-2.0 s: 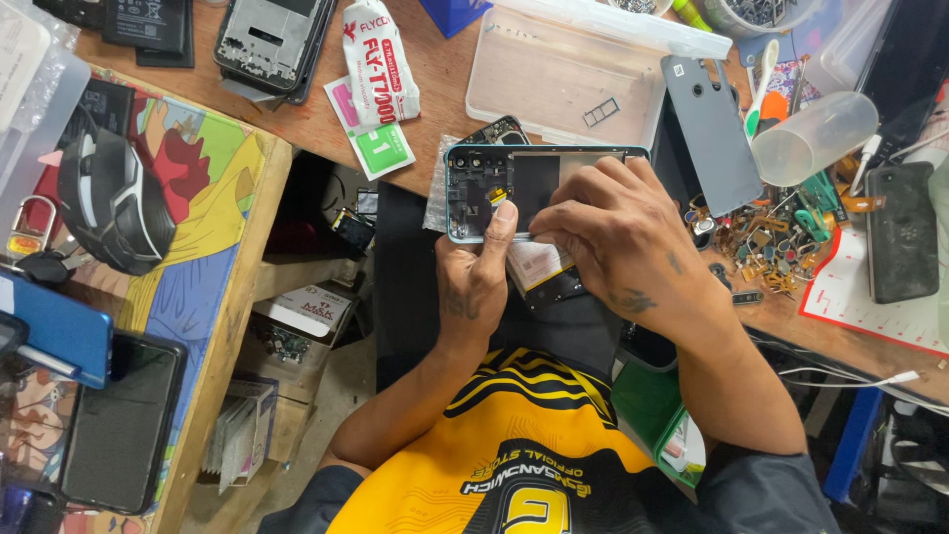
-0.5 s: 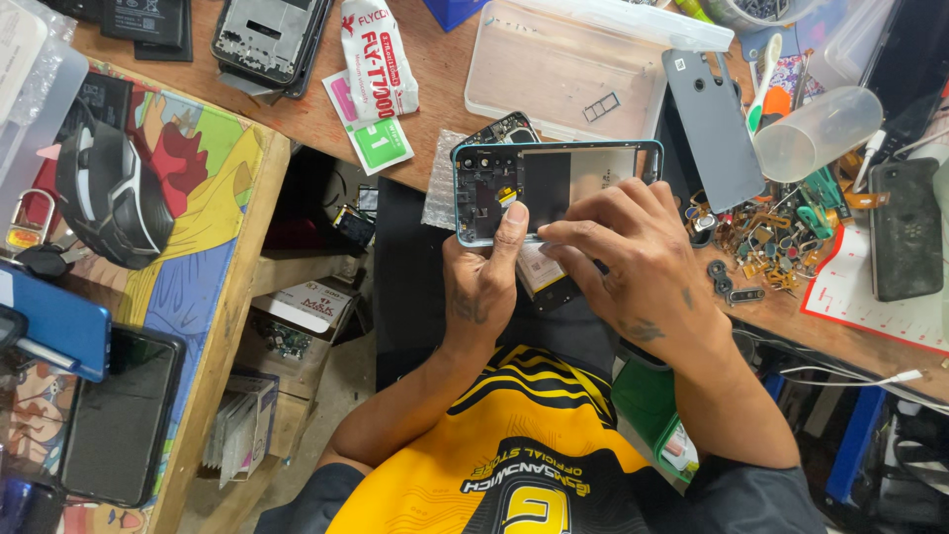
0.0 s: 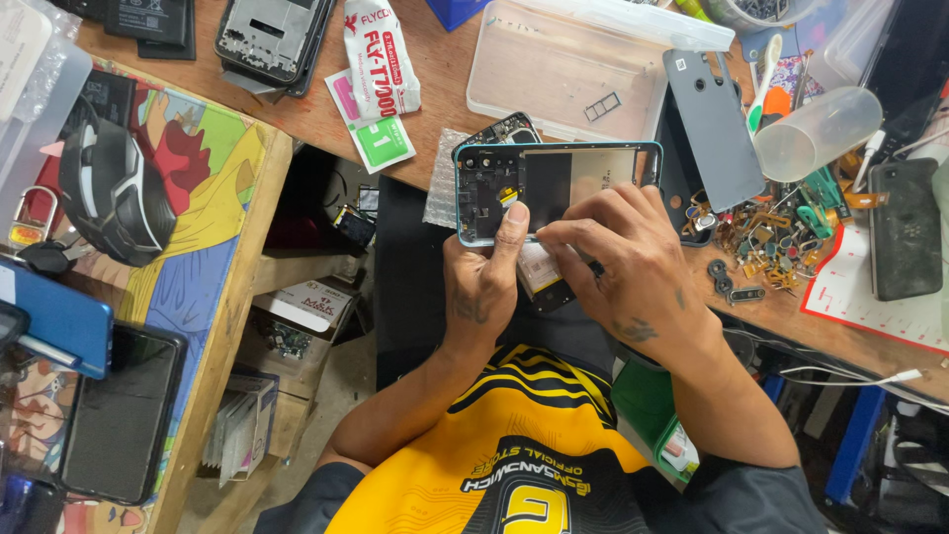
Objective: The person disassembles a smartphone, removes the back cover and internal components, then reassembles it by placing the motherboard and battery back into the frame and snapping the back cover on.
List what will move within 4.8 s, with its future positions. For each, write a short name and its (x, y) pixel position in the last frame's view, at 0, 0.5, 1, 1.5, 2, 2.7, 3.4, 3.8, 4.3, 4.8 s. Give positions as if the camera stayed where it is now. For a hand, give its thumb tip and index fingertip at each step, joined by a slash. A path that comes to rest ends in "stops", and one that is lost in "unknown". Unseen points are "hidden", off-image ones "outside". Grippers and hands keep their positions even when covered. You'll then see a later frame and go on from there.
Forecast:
teal-edged phone housing frame: (558, 194) (560, 196) (565, 197) (558, 195) (555, 201) (540, 188) (539, 185) (540, 187) (547, 187) (560, 184)
left hand: (519, 210)/(532, 237) (519, 211)/(532, 240) (526, 213)/(539, 242) (488, 204)/(516, 208) (486, 205)/(518, 210) (475, 193)/(505, 201) (473, 191)/(502, 199) (473, 190)/(503, 198) (482, 190)/(510, 198) (503, 191)/(528, 196)
right hand: (553, 248)/(549, 236) (551, 258)/(544, 240) (546, 264)/(549, 245) (557, 256)/(552, 245) (558, 237)/(551, 208) (530, 44)/(496, 14) (519, 50)/(508, 35) (526, 58)/(526, 54) (548, 78)/(548, 74) (554, 236)/(537, 223)

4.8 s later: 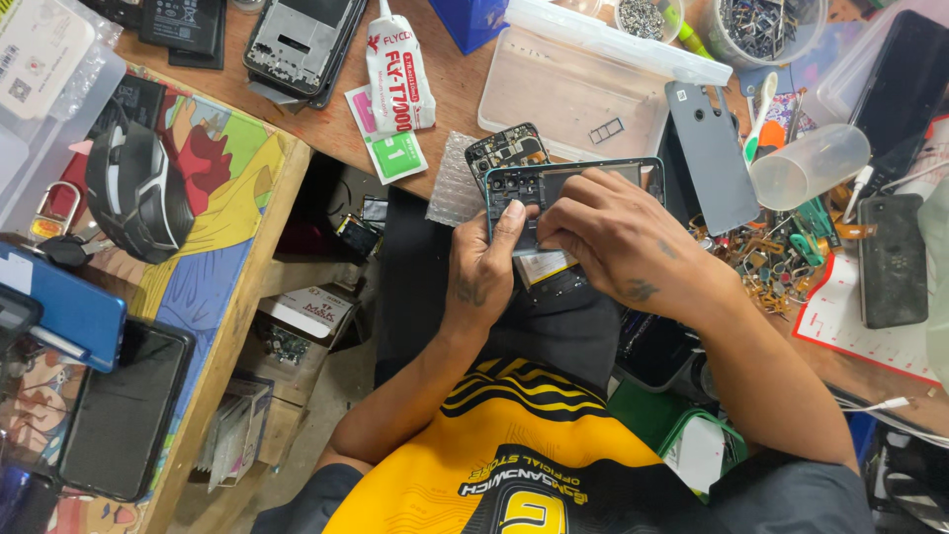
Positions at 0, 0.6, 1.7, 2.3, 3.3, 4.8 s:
teal-edged phone housing frame: (571, 200) (577, 200) (576, 200) (581, 201) (616, 230) (570, 258)
phone screen assembly with motherboard and battery: (540, 264) (540, 264) (540, 264) (540, 264) (569, 283) (729, 185)
left hand: (515, 204)/(538, 210) (521, 202)/(544, 207) (517, 201)/(541, 208) (519, 202)/(543, 211) (541, 221)/(566, 236) (515, 234)/(529, 229)
right hand: (563, 249)/(549, 236) (571, 256)/(559, 247) (571, 269)/(555, 249) (628, 259)/(608, 242) (607, 278)/(596, 233) (811, 235)/(709, 190)

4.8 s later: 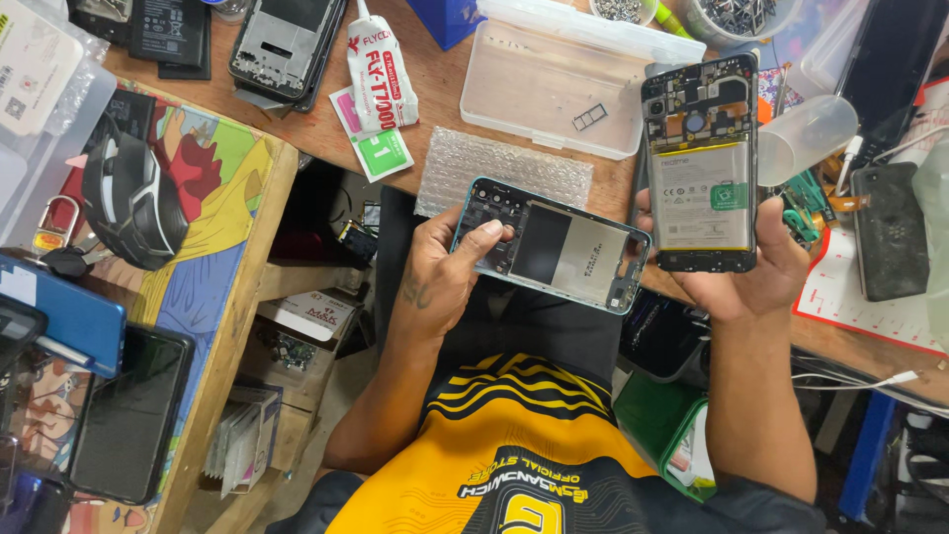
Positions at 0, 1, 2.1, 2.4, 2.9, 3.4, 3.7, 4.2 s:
teal-edged phone housing frame: (552, 246) (572, 231) (566, 252) (563, 251) (564, 258) stops
phone screen assembly with motherboard and battery: (701, 165) (634, 184) (586, 210) (584, 216) (582, 222) stops
left hand: (496, 224)/(510, 220) (501, 184)/(526, 168) (490, 183)/(527, 165) stops
right hand: (785, 209)/(686, 172) (685, 230)/(654, 182) (618, 271)/(608, 202) (608, 276)/(601, 205) (603, 284)/(594, 212) (603, 290)/(591, 216) stops

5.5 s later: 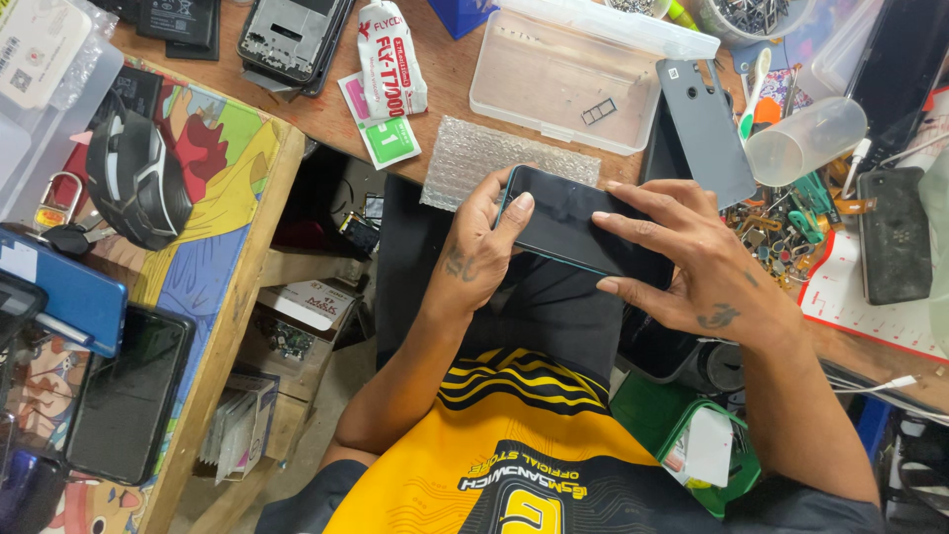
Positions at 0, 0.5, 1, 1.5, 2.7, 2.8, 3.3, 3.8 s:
teal-edged phone housing frame: (578, 258) (579, 255) (580, 258) (581, 263) (592, 241) (592, 240) (589, 218) (589, 215)
left hand: (528, 195)/(539, 172) (524, 193)/(539, 170) (521, 194)/(534, 168) (524, 183)/(532, 187) (544, 195)/(551, 206) (555, 200)/(557, 207) (559, 202)/(562, 202) (559, 200)/(566, 196)
right hand: (604, 292)/(597, 221) (632, 221)/(620, 187) (634, 204)/(615, 201) (629, 212)/(614, 207) (627, 209)/(624, 209) (626, 210)/(624, 210) (613, 211)/(614, 208) (613, 207)/(614, 202)

